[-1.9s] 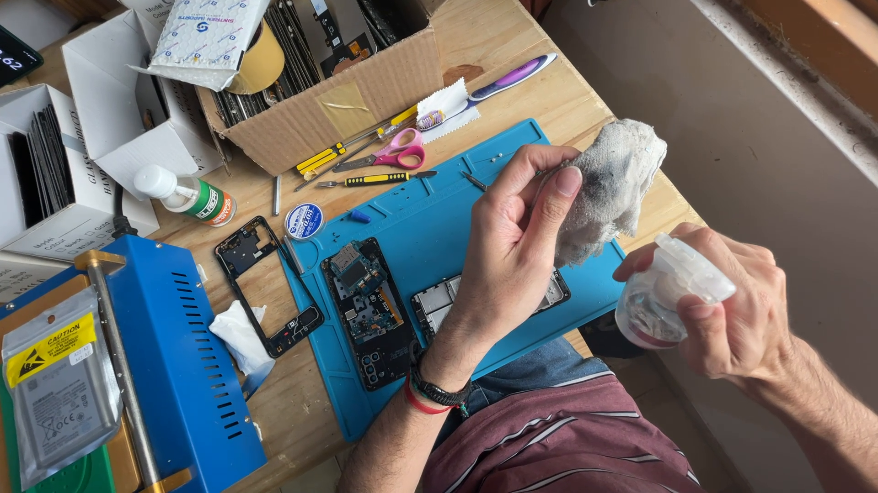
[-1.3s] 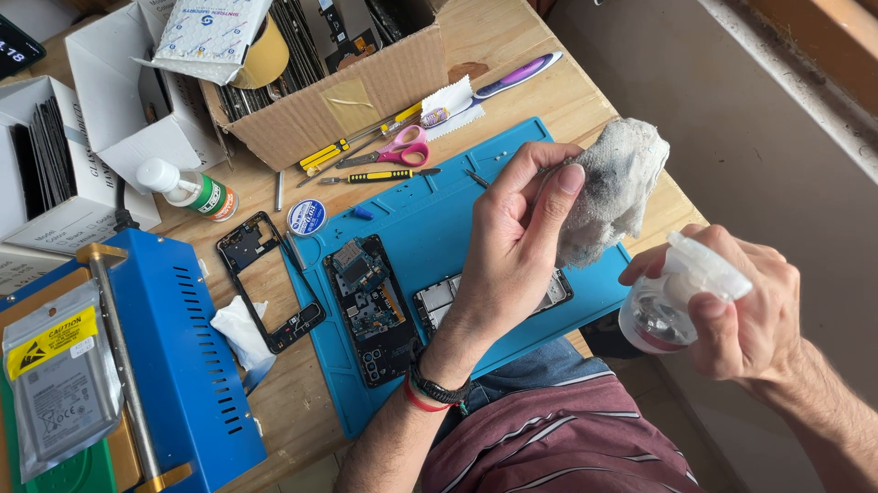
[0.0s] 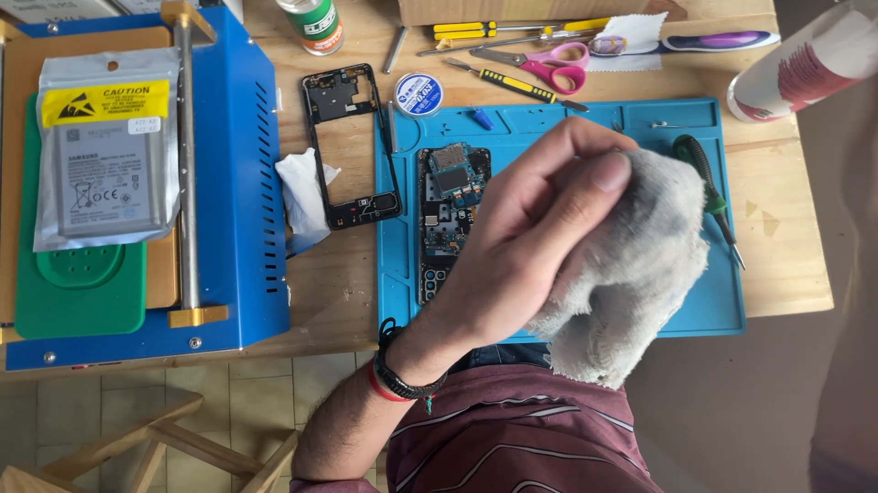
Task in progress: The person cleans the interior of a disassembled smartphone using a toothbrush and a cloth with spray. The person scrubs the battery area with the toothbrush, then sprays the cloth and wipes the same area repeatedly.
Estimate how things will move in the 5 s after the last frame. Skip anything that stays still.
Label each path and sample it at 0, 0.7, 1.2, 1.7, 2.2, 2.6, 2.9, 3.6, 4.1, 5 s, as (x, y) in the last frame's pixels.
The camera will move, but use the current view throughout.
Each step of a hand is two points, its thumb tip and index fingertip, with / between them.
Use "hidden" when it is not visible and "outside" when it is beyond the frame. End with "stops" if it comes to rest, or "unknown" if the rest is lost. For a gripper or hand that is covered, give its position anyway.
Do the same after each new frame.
stained gray cleaning cloth: (631, 260) (695, 319) (744, 425) (722, 324) (674, 309) (686, 320) (656, 308) (650, 314) (629, 287) (629, 287)
left hand: (615, 170)/(641, 177) (678, 234)/(688, 231) (684, 428)/(699, 400) (643, 350)/(613, 358) (548, 231)/(548, 241) (547, 236)/(546, 252) stops

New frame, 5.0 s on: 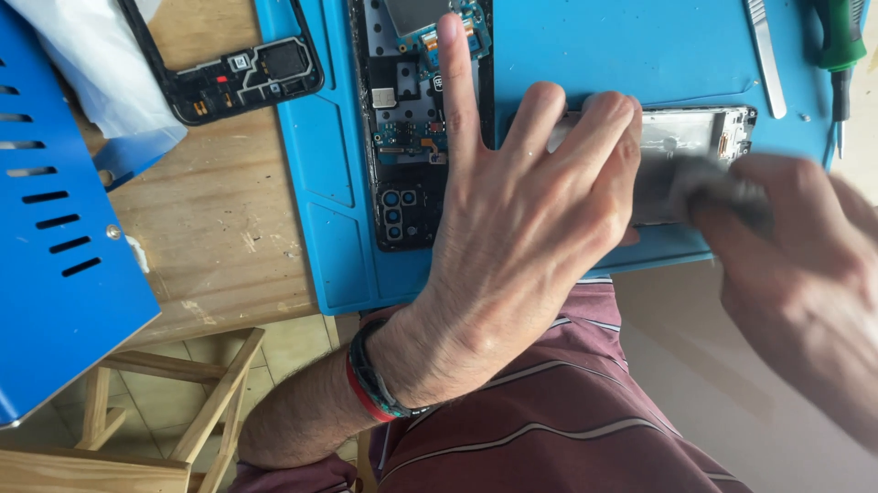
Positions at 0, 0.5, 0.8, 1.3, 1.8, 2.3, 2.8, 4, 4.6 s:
stained gray cleaning cloth: (693, 189) (724, 143) (720, 147) (700, 138) (651, 153) (630, 202) (736, 208) (622, 193) (626, 154)
left hand: (609, 121)/(594, 145) (605, 233)/(655, 53) (603, 240)/(649, 72) (600, 240)/(645, 72) (583, 249)/(628, 82) (574, 135)/(644, 70) (588, 249)/(637, 80) (595, 249)/(650, 78) (597, 249)/(646, 75)
right hand: (770, 220)/(693, 191) (769, 143)/(696, 160) (778, 139)/(712, 167) (754, 134)/(691, 154) (671, 131)/(637, 172) (622, 207)/(647, 199) (759, 199)/(722, 221) (631, 196)/(654, 194) (625, 155)/(655, 137)

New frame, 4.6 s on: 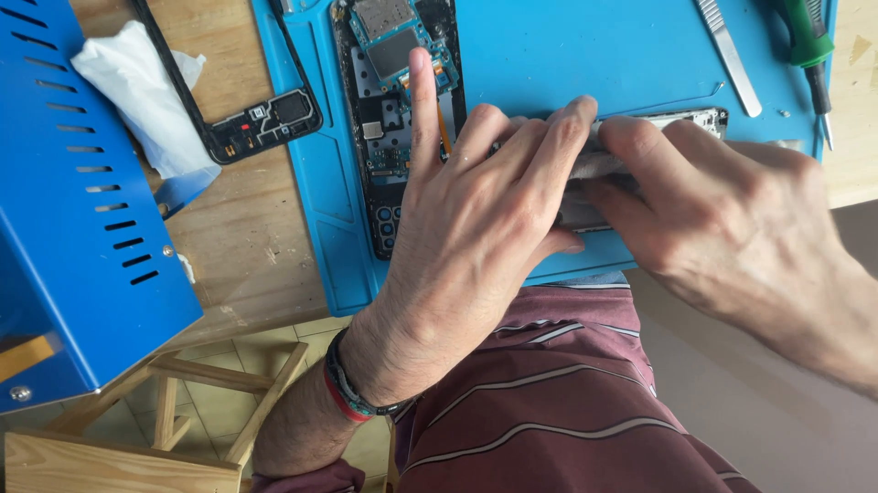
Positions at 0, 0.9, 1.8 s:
stained gray cleaning cloth: (597, 164) (683, 151) (671, 177)
left hand: (576, 254)/(586, 97) (578, 251)/(586, 104) (589, 258)/(599, 109)
right hand: (596, 166)/(622, 147) (731, 144)/(682, 174) (717, 235)/(670, 198)

